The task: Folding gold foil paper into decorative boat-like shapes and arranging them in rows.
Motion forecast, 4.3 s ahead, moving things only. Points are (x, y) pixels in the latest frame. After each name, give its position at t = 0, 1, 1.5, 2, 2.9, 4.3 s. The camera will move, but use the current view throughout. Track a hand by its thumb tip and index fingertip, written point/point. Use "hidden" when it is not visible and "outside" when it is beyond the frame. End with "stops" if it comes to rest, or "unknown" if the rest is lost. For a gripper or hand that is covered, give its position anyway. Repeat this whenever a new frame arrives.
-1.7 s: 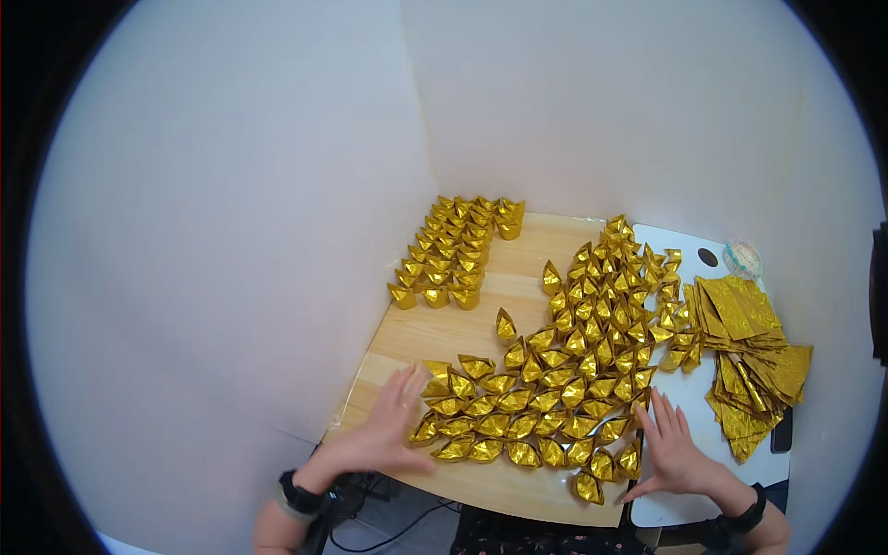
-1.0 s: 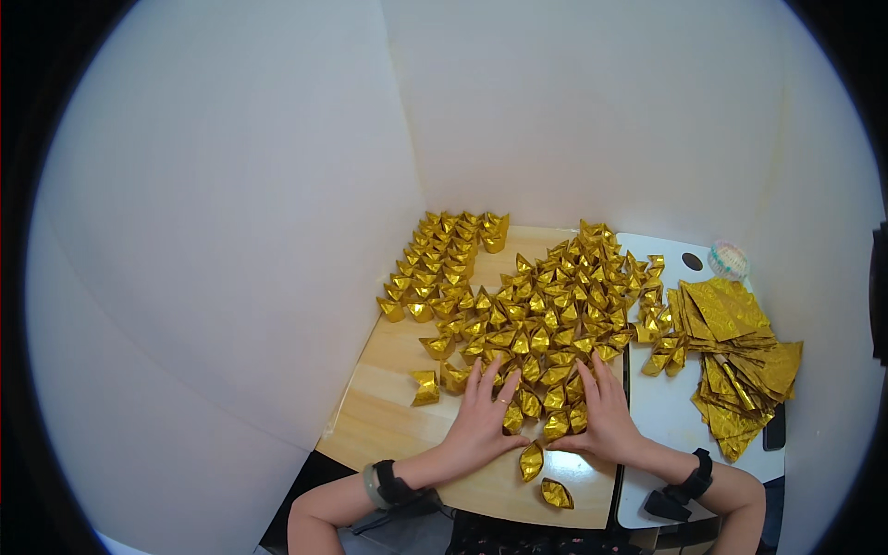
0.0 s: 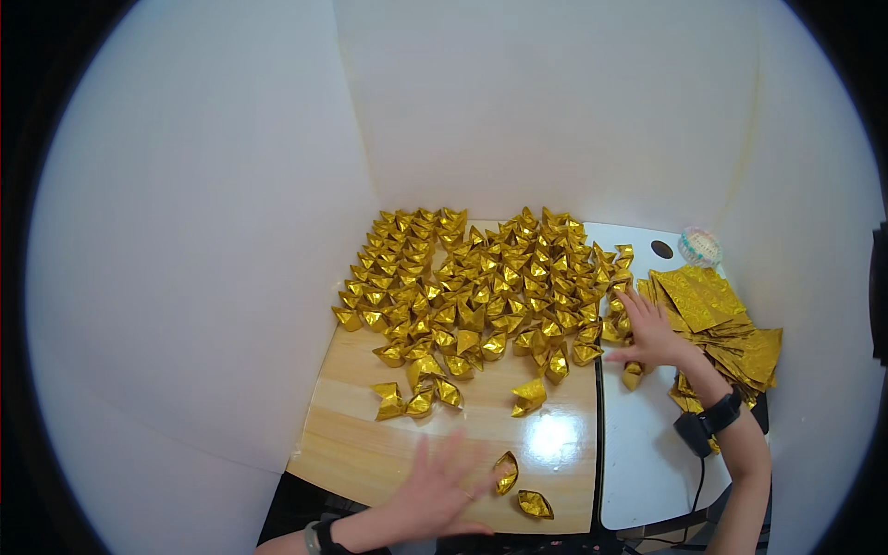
pile of folded gold paper boats: (511, 291) (447, 264) (453, 272) (434, 278) (439, 276) (432, 280)
left hand: (490, 522)/(504, 460) (407, 301)/(417, 272) (371, 354)/(361, 308) (412, 370)/(400, 318) (467, 354)/(479, 333) (552, 413)/(563, 393)
right hand: (606, 363)/(620, 295) (477, 218)/(477, 213) (621, 226)/(629, 228) (499, 213)/(494, 217) (555, 348)/(552, 316) (675, 298)/(682, 302)

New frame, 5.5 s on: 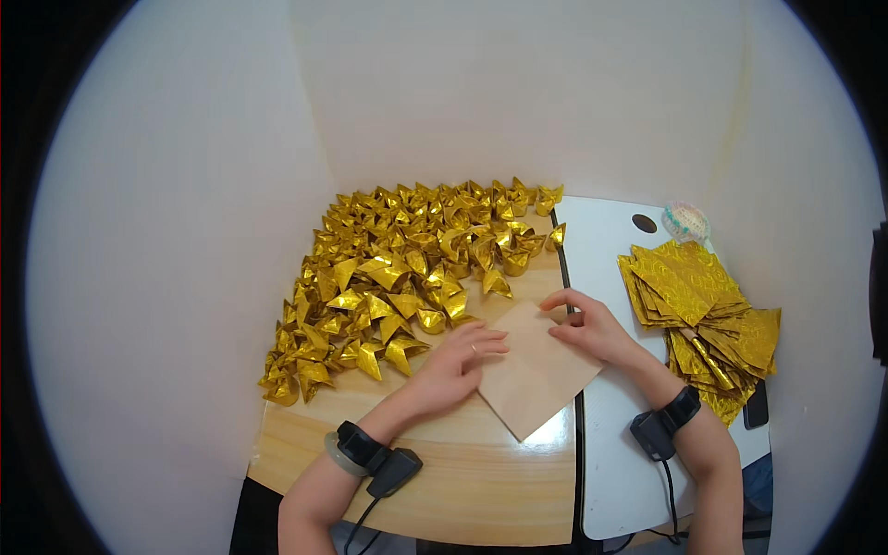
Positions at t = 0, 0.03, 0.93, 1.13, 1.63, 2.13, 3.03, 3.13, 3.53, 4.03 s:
gold foil sheet: (534, 369) (536, 371) (510, 350) (513, 385) (509, 349) (506, 346) (495, 338) (494, 341) (489, 351) (504, 351)
left hand: (478, 370)/(497, 349) (483, 377)/(502, 355) (498, 385)/(498, 356) (501, 413)/(506, 366) (477, 367)/(463, 321) (461, 372)/(479, 336) (481, 385)/(485, 369) (480, 387)/(484, 373) (489, 378)/(491, 372) (466, 348)/(466, 338)
right hand: (555, 332)/(550, 302) (551, 335)/(546, 306) (542, 384)/(527, 368) (553, 386)/(536, 370) (545, 357)/(547, 301) (538, 354)/(539, 300) (545, 368)/(543, 363) (544, 370)/(541, 365) (535, 383)/(530, 369) (551, 328)/(548, 327)

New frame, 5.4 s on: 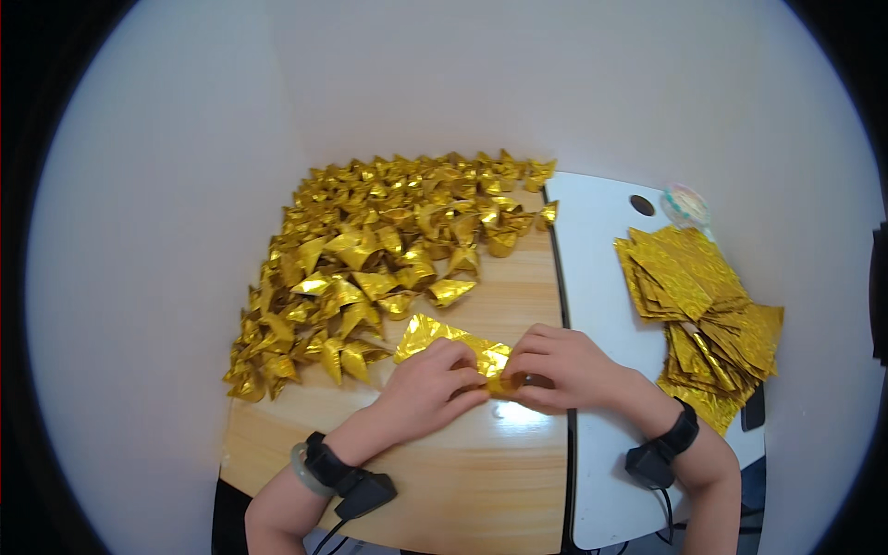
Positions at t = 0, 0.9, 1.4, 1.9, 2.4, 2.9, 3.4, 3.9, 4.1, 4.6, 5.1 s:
gold foil sheet: (469, 351) (469, 346) (507, 385) (510, 375) (500, 368) (488, 360) stops
left hand: (482, 400)/(479, 381) (471, 380)/(482, 368) (478, 401)/(486, 393) (475, 384)/(494, 367) (462, 367)/(470, 356) (474, 376)/(482, 339) (468, 374)/(469, 350) (472, 379)/(484, 359) (472, 381)/(489, 340) (482, 386)/(484, 330) (483, 396)/(484, 369)
right hand: (519, 392)/(516, 377) (522, 377)/(517, 365) (530, 340)/(529, 314) (538, 355)/(524, 340) (547, 364)/(529, 349) (524, 355)/(526, 332) (523, 364)/(534, 343) (532, 370)/(520, 342) (514, 424)/(503, 336) (515, 401)/(523, 316) (513, 390)/(512, 354)

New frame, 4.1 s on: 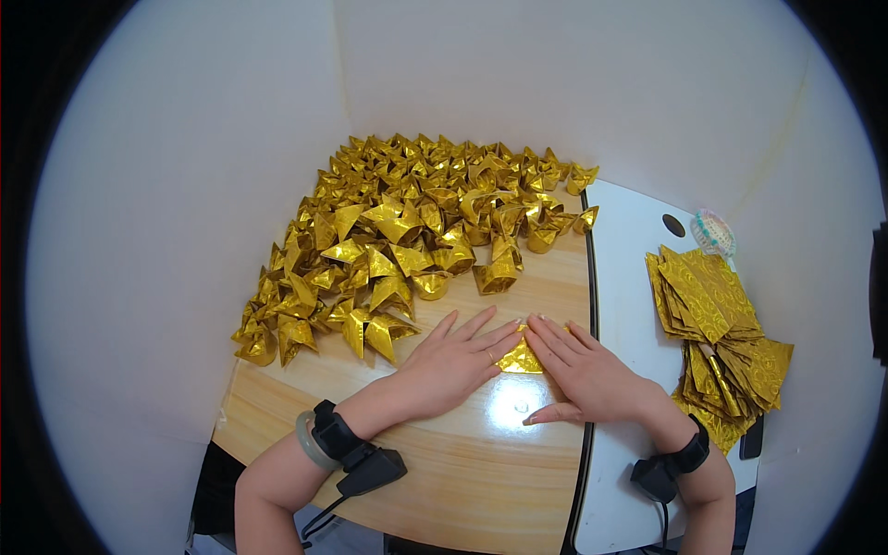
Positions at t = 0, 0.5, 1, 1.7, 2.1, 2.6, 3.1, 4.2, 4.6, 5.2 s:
gold foil sheet: (518, 352) (519, 348) (520, 355) (518, 373) (520, 379) (521, 389) (524, 380) (522, 387) (520, 380) (509, 385)
left hand: (495, 373)/(518, 334) (506, 379)/(516, 324) (505, 389)/(510, 362) (505, 376)/(502, 365) (503, 385)/(497, 372) (508, 380)/(498, 371) (510, 378)/(510, 367) (495, 398)/(520, 409) (488, 399)/(507, 406) (502, 375)/(502, 362)
right hand: (532, 422)/(533, 332) (535, 399)/(554, 315) (535, 388)/(539, 352) (547, 366)/(542, 343) (541, 374)/(544, 356) (536, 386)/(549, 365) (541, 373)/(547, 370) (560, 395)/(544, 386) (539, 385)/(540, 369) (532, 385)/(534, 362)

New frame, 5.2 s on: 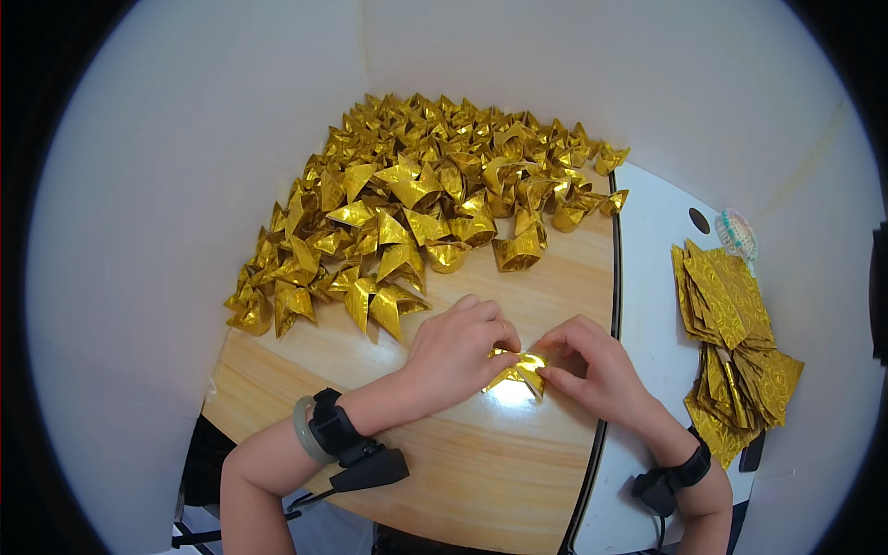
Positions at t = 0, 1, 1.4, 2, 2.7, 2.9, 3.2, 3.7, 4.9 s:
gold foil sheet: (520, 372) (509, 360) (507, 364) (517, 372) (523, 361) (520, 362) (520, 361) (518, 350) (532, 354)
left hand: (514, 360)/(515, 346) (491, 359)/(506, 328) (493, 356)/(498, 332) (515, 366)/(514, 346) (485, 343)/(524, 344) (493, 355)/(521, 343) (511, 380)/(521, 339) (512, 377)/(518, 331) (523, 366)/(520, 346)
right hand: (545, 374)/(549, 349) (546, 375)/(549, 346) (542, 381)/(532, 359) (540, 378)/(550, 344) (558, 378)/(546, 364) (554, 390)/(540, 381) (554, 395)/(540, 382) (540, 366)/(545, 347) (550, 336)/(549, 330)

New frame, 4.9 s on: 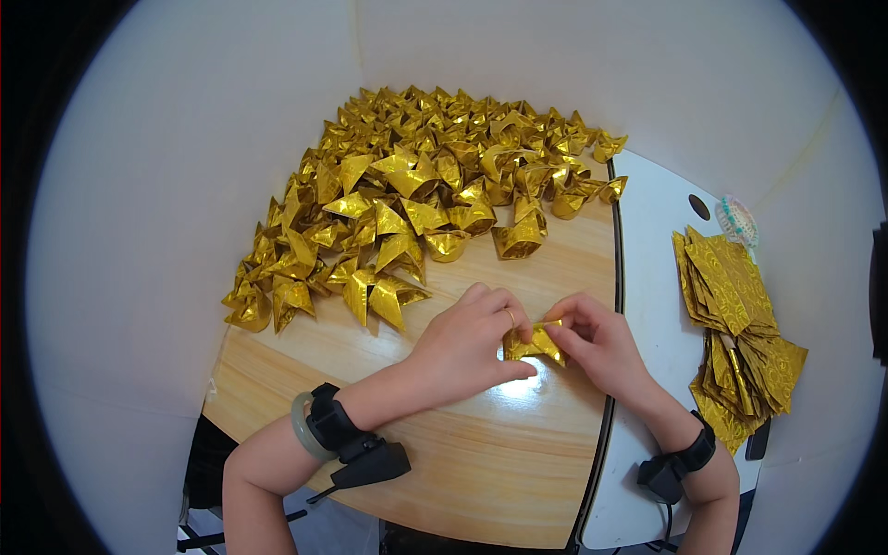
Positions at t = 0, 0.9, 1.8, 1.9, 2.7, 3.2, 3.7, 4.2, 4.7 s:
gold foil sheet: (536, 343) (530, 347) (528, 352) (528, 352) (541, 336) (549, 332) (553, 338) (554, 340) (549, 347)
left hand: (526, 355)/(522, 334) (514, 345)/(516, 326) (520, 350)/(518, 331) (520, 351)/(519, 332) (534, 351)/(529, 341) (532, 338)/(533, 316) (531, 340)/(532, 328) (535, 335)/(535, 326) (531, 328)/(535, 328)
right hand: (553, 324)/(552, 318) (555, 355)/(556, 337) (544, 367)/(549, 341) (542, 366)/(550, 337) (553, 335)/(557, 339) (553, 343)/(564, 337) (578, 318)/(558, 301) (576, 313)/(544, 312) (565, 316)/(547, 329)

